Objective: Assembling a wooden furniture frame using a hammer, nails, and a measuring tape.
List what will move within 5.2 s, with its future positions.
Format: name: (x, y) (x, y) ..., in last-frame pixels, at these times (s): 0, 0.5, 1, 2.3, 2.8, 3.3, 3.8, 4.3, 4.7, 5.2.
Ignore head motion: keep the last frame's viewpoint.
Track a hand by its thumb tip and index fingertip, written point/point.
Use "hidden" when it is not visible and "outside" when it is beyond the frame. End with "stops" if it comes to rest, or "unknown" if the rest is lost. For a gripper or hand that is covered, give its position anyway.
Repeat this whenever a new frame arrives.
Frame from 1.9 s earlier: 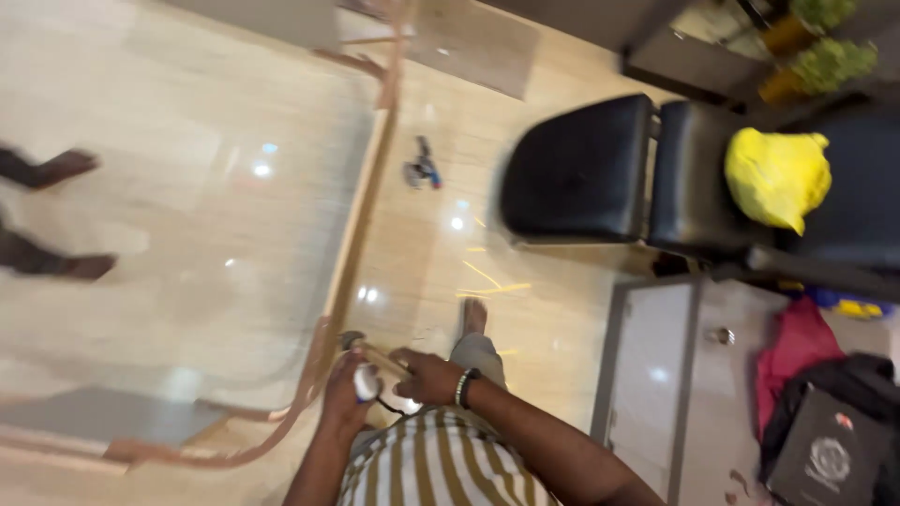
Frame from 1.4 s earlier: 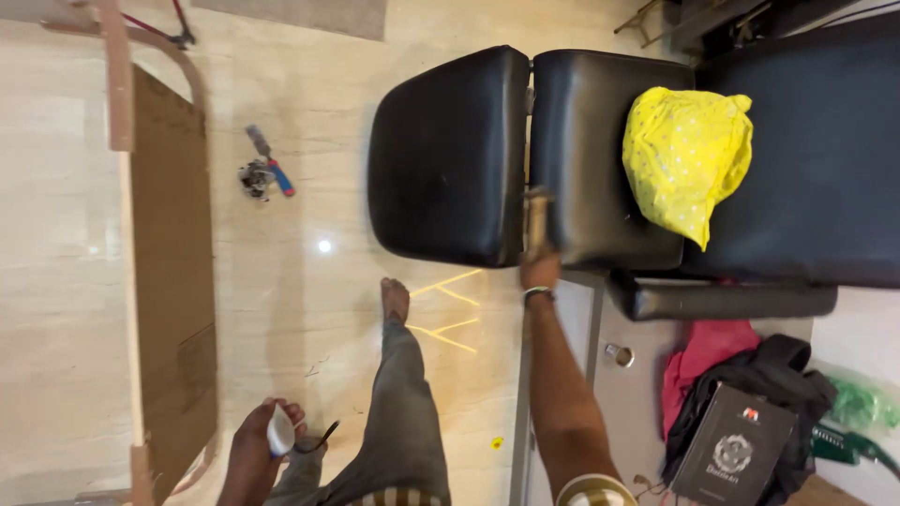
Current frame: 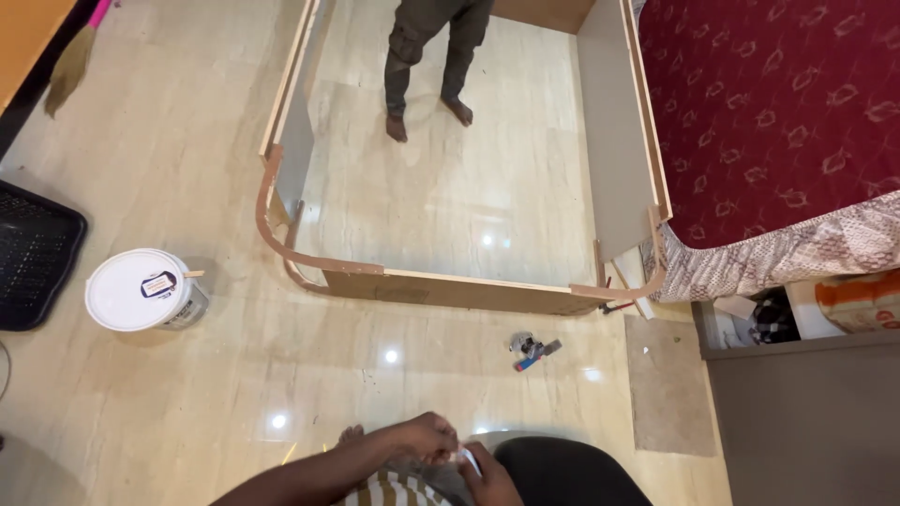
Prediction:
blue and white measuring tape: (468, 460) (517, 450) (536, 422) (507, 259) (484, 220) (482, 221) (483, 222) (484, 216) stops
left hand: (458, 441)/(454, 437) (453, 167)/(449, 168) (505, 262)/(495, 257) (350, 298)/(338, 305) (349, 327)/(345, 329) (324, 324)/(330, 342) (313, 325)/(311, 309) (336, 376)/(324, 372) (333, 376)/(331, 362) (345, 363)/(341, 354)

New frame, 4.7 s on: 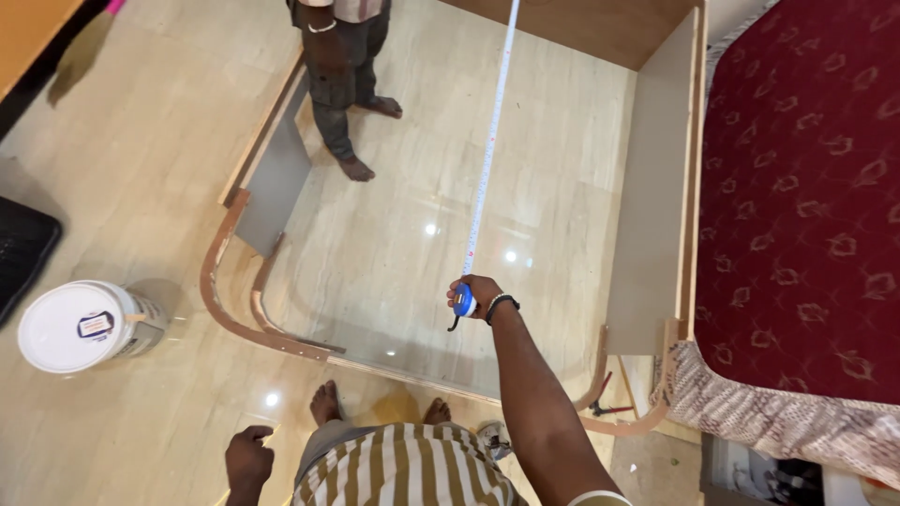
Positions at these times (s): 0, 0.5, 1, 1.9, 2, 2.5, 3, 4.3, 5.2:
blue and white measuring tape: (464, 299) (472, 300) (465, 298) (491, 341) (485, 379) (476, 441) (490, 425) (473, 339) (477, 331)
left hand: (264, 444)/(268, 427) (282, 432)/(281, 420) (285, 431)/(285, 415) (259, 436)/(257, 425) (257, 433)/(256, 423) (276, 431)/(276, 424) (297, 400)/(295, 396) (357, 432)/(347, 430) (371, 421)/(363, 420)
right hand: (463, 278)/(452, 286) (469, 276)/(461, 284) (466, 276)/(455, 284) (488, 323)/(482, 328) (482, 358)/(478, 362) (478, 415)/(470, 421) (490, 403)/(484, 409) (475, 321)/(470, 325) (480, 312)/(472, 318)

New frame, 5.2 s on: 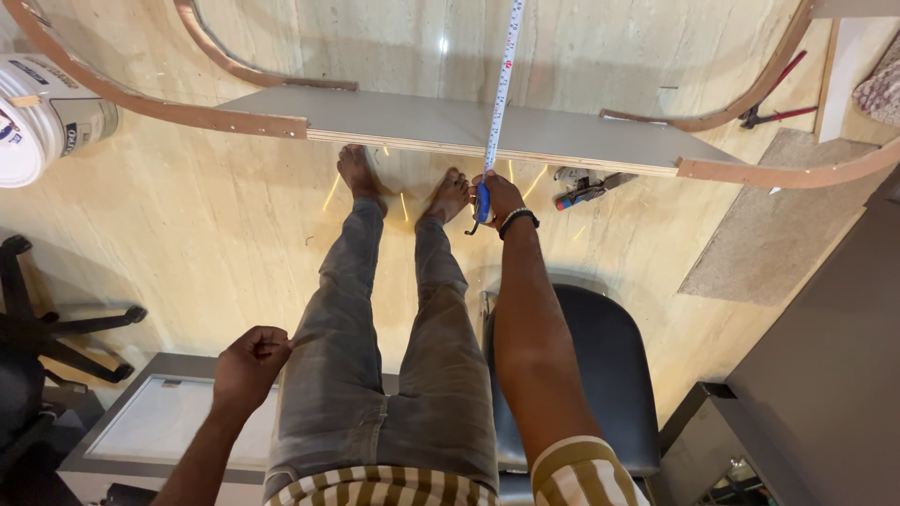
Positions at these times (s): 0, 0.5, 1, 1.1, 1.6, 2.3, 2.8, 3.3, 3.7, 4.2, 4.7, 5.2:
blue and white measuring tape: (482, 201) (478, 201) (479, 206) (483, 205) (489, 220) (495, 227) (497, 250) (506, 383) (518, 420) (531, 379) (542, 344) (522, 323)
left hand: (290, 346)/(283, 342) (289, 344)/(283, 343) (291, 351)/(286, 348) (294, 350)/(288, 347) (292, 356)/(286, 352) (290, 355)/(285, 351) (286, 366)/(278, 361) unknown
right hand: (489, 170)/(475, 180) (482, 172)/(472, 180) (485, 178)/(473, 186) (488, 178)/(476, 187) (501, 189)/(484, 202) (504, 198)/(490, 207) (500, 230)/(492, 240) (507, 342)/(494, 353) (509, 385)/(509, 390) (524, 376)/(521, 366) (539, 316)/(535, 321) (524, 301)/(517, 304)

